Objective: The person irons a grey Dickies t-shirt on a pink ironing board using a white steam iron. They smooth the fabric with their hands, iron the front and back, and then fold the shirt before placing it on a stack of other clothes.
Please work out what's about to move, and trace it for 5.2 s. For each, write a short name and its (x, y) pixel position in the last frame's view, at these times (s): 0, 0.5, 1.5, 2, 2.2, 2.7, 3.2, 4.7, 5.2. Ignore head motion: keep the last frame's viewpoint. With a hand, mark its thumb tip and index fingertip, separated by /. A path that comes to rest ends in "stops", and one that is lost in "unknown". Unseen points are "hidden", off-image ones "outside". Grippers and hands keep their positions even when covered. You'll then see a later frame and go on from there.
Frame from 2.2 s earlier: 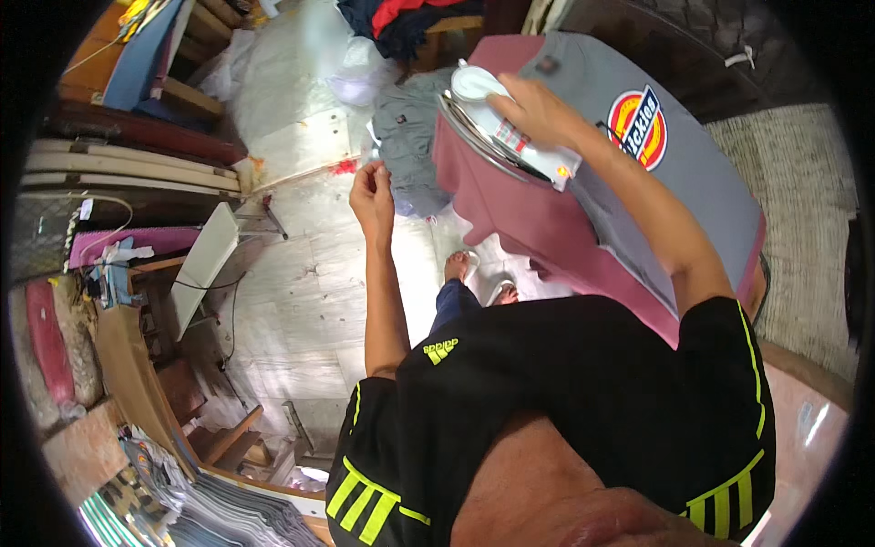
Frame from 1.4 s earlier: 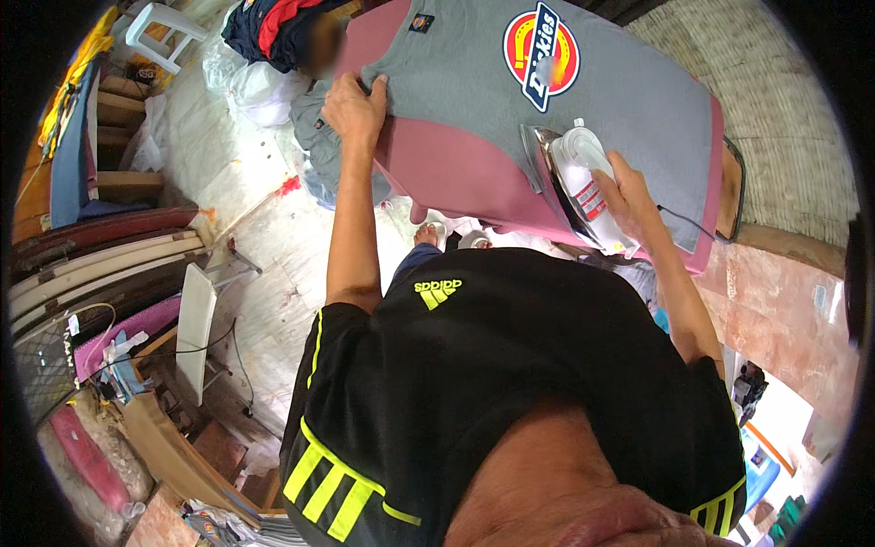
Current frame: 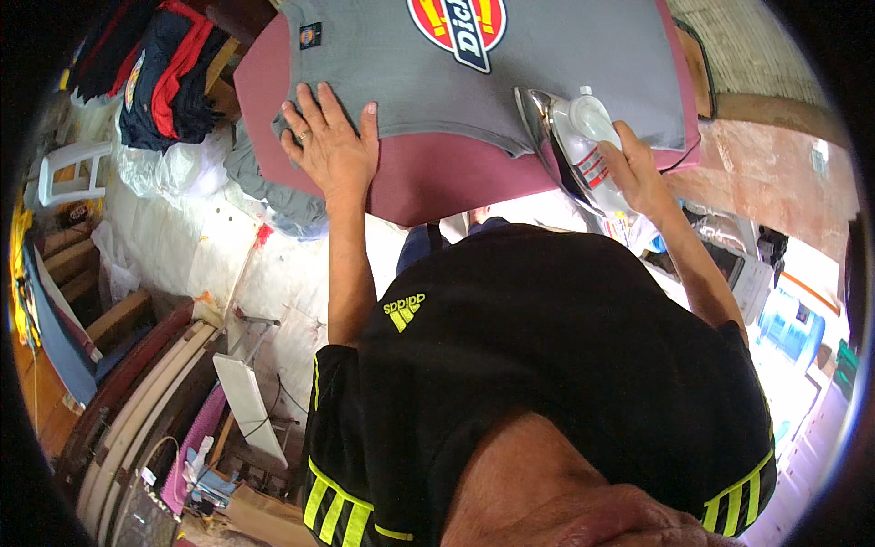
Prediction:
white steam iron: (581, 150) (587, 128) (634, 125) (648, 15) (648, 21) (664, 124) (670, 104) (682, 81) (682, 81)
grey sleeveless Dickies shirt: (506, 57) (506, 57) (506, 57) (506, 57) (506, 57) (506, 57) (506, 57) (461, 74) (461, 79)
left hand: (372, 106)/(320, 85) (371, 111)/(321, 89) (507, 138)/(479, 102) (501, 140)/(472, 104) (504, 140)/(471, 104) (477, 142)/(451, 107) (469, 146)/(438, 114) (588, 151)/(585, 132) (257, 173)/(240, 186)
right hand: (598, 145)/(603, 140) (603, 114)/(613, 121) (638, 135)/(640, 122) outside outside (650, 126)/(644, 109) (667, 71)/(662, 64) (626, 127)/(636, 107) (634, 130)/(648, 114)

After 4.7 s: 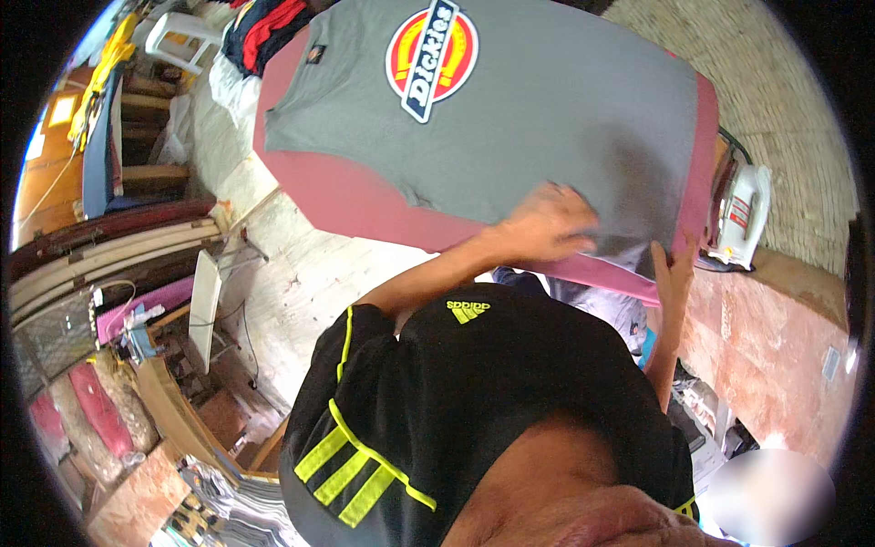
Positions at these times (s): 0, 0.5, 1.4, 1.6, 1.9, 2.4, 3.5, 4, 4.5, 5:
white steam iron: (740, 215) (740, 215) (740, 215) (740, 215) (740, 215) (740, 215) (740, 215) (740, 215) (733, 236) (702, 268)
grey sleeveless Dickies shirt: (513, 116) (511, 120) (501, 156) (507, 142) (510, 154) (524, 167) (493, 196) (486, 175) (497, 173) (497, 173)
left hand: (584, 245)/(591, 222) (280, 119)/(266, 123) (272, 217)/(273, 224) (272, 175)/(262, 172) (304, 72)/(286, 73) (312, 54)/(303, 63) (501, 84)/(489, 43) (652, 162)/(670, 134) (676, 141)/(691, 103) (682, 139)/(694, 103)
right hand: (656, 245)/(680, 230) (665, 253)/(688, 242) (642, 331)/(648, 312) (658, 285)/(664, 266) (534, 69)/(539, 56) (480, 31)/(481, 26) (694, 113)/(702, 115) (696, 103)/(706, 104) (746, 215)/(748, 215) (709, 270)/(719, 258)

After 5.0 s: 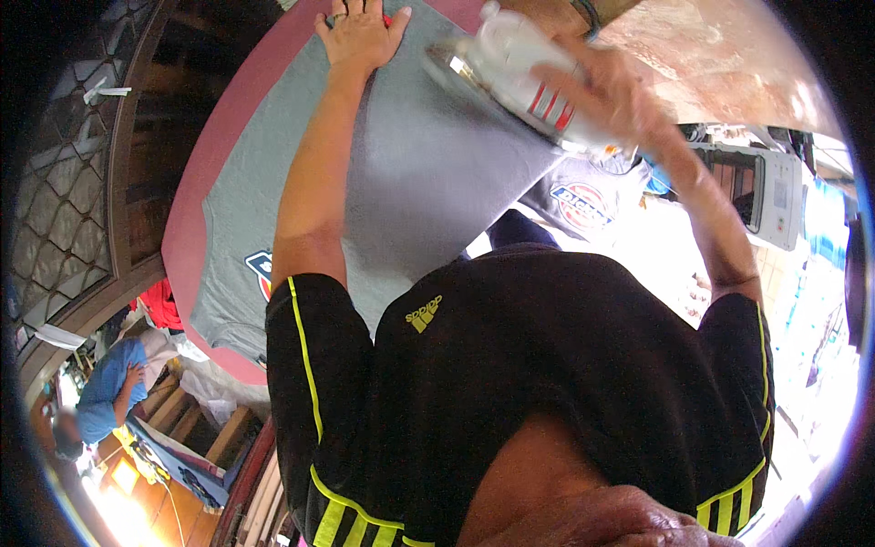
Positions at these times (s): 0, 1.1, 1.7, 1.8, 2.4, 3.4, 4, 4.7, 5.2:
white steam iron: (533, 85) (468, 61) (439, 32) (425, 18) (422, 14) (388, 20) (278, 78) (261, 140) (278, 187)
left hand: (406, 13)/outside (366, 8)/outside (326, 69)/(298, 48) (327, 70)/(298, 48) (315, 70)/(294, 49) (285, 98)/(266, 77) (209, 193)/(206, 193) (200, 198)/(199, 198) (232, 256)/(208, 272)
right hand: (541, 77)/(540, 51) (453, 18)/outside outside outside outside outside (275, 68)/(266, 51) (238, 151)/(242, 129) (231, 216)/(235, 189)

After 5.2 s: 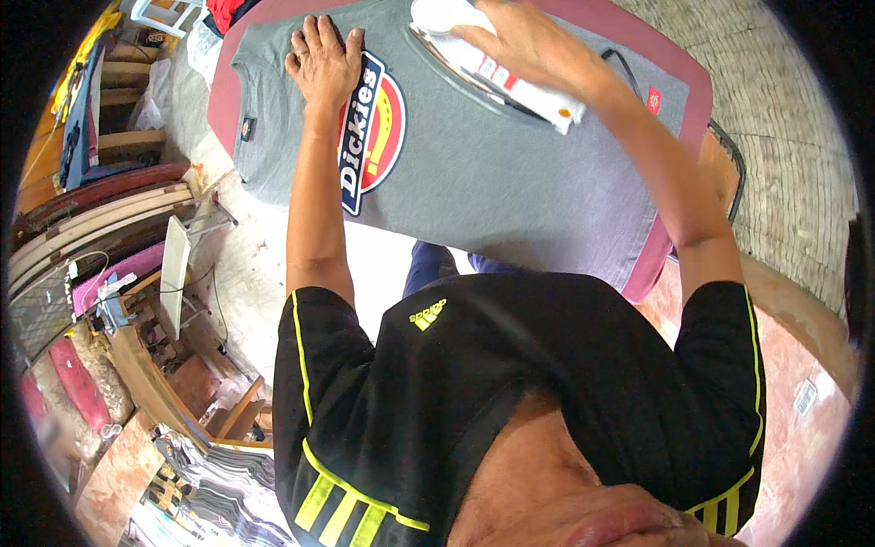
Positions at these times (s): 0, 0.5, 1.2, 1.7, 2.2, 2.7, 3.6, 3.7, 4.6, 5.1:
white steam iron: (492, 66) (445, 29) (261, 17) (233, 34) (235, 32) outside (413, 8) (405, 7) outside (625, 129)
left hand: (358, 35)/(325, 17) (314, 29)/(285, 19) (265, 28)/(262, 26) (250, 59)/(239, 60) (250, 58)/(240, 59) (246, 51)/(244, 51) (267, 21)/(256, 30) (266, 21)/(255, 31) (425, 32)/outside (433, 30)/outside
right hand: (447, 26)/(468, 19) (480, 13)/outside (291, 5)/outside (248, 21)/outside (253, 17)/outside outside (461, 13)/(482, 4) (453, 10)/(475, 1) outside (648, 131)/(667, 135)

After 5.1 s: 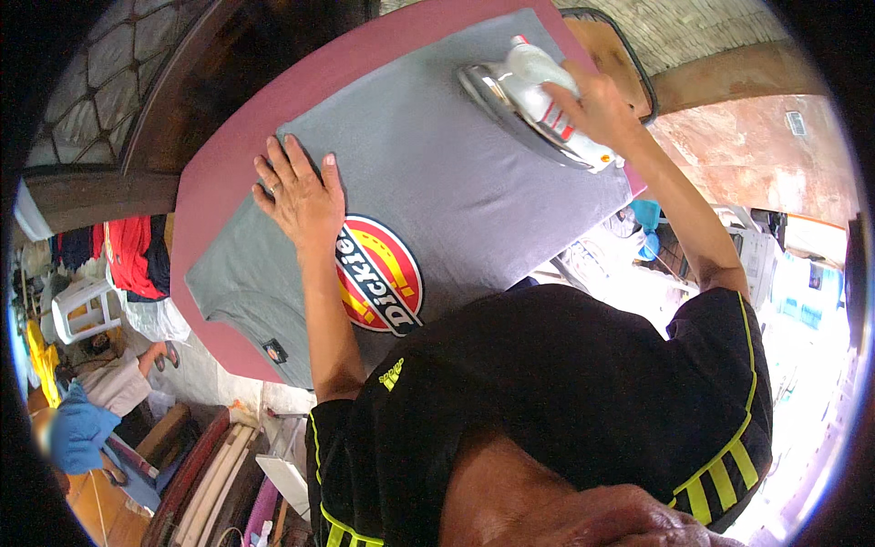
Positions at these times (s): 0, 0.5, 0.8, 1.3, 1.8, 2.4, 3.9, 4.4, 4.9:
white steam iron: (547, 107) (564, 59) (595, 117) (570, 185) (572, 203) (637, 77) stops
grey sleeveless Dickies shirt: (417, 205) (417, 205) (417, 205) (417, 205) (417, 205) (405, 189) (261, 43) (545, 255) (499, 79)
left hand: (327, 156)/(287, 138) (321, 158)/(283, 137) (314, 155)/(274, 134) (335, 235)/(284, 240) (330, 282)/(287, 285) (404, 327)/(405, 300) unknown
right hand: (544, 82)/(553, 68) outside (578, 69)/(583, 59) (540, 154)/(534, 134) (543, 182)/(534, 147) (625, 34)/(627, 48) unknown

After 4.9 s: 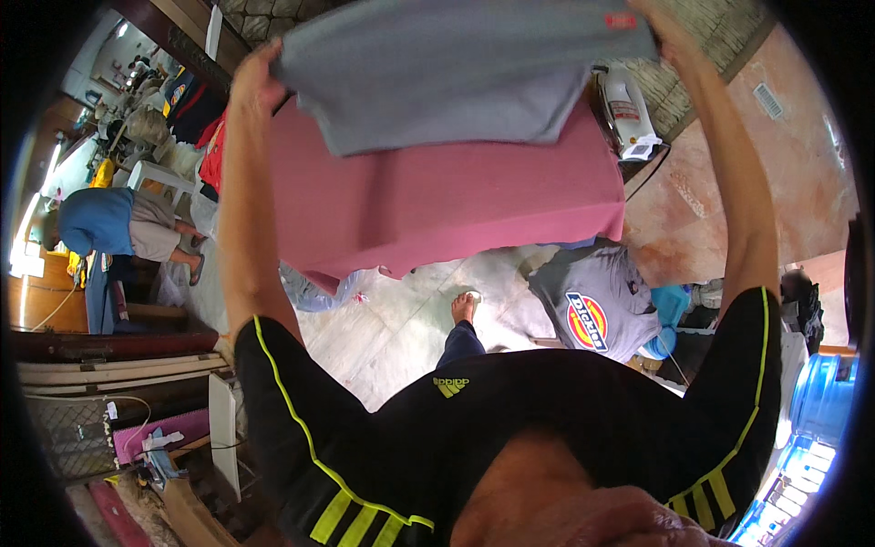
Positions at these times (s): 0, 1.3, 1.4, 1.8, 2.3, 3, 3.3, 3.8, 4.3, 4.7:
white steam iron: (625, 112) (625, 112) (625, 112) (625, 112) (625, 112) (625, 112) (625, 112) (625, 112) (634, 135) (632, 136)
grey sleeveless Dickies shirt: (458, 68) (458, 247) (452, 235) (446, 195) (448, 183) (451, 189) (459, 198) stops
left hand: (278, 38)/(290, 37) (342, 295)/(333, 290) (333, 264)/(322, 257) (334, 236)/(328, 232) (348, 120)/(336, 106) (371, 119)/(350, 105) (420, 136)/(393, 106) (511, 112)/(491, 83) (507, 106)/(487, 75) (507, 102)/(488, 73)
right hand: (628, 6)/(619, 14) (608, 294)/(612, 284) (611, 241)/(615, 231) (572, 157)/(577, 149) (528, 103)/(533, 89) (491, 76)/(487, 69) (486, 93)/(483, 76) (553, 185)/(547, 155) (632, 107)/(639, 115) (635, 108)/(641, 123)

